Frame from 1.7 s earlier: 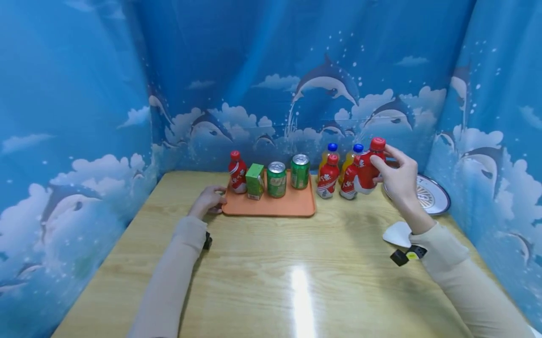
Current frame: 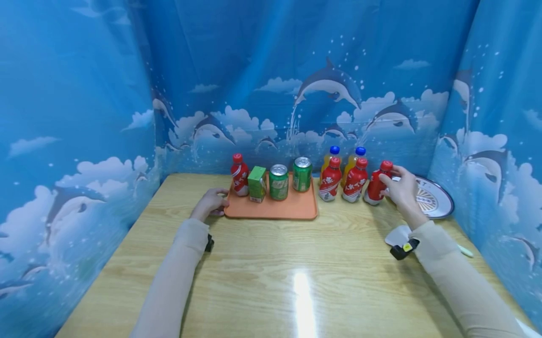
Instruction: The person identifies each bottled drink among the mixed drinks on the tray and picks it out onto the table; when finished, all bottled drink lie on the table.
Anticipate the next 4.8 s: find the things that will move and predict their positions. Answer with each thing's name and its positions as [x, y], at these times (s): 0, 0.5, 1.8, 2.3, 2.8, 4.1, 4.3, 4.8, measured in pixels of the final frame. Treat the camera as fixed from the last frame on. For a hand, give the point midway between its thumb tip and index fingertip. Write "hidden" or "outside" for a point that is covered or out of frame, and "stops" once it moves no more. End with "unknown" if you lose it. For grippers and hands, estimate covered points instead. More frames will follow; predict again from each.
red drink bottle: [240, 176] [240, 176] [240, 176] [240, 176] [239, 176] [228, 167] [229, 166] [241, 163]
right hand: [384, 169] [391, 163] [256, 162] [241, 166] [237, 167] [225, 160] [225, 158] [239, 154]

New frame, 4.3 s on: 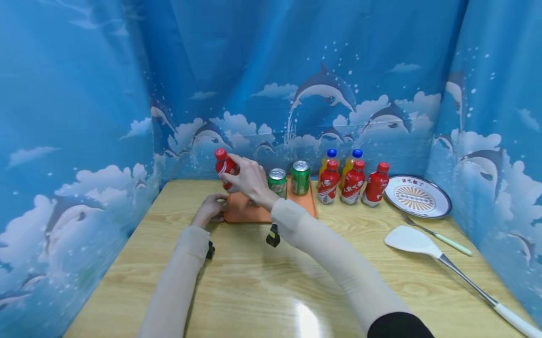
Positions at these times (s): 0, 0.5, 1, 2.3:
red drink bottle: [227, 171] [239, 168] [288, 170] [347, 195]
right hand: [223, 164] [236, 159] [287, 161] [350, 185]

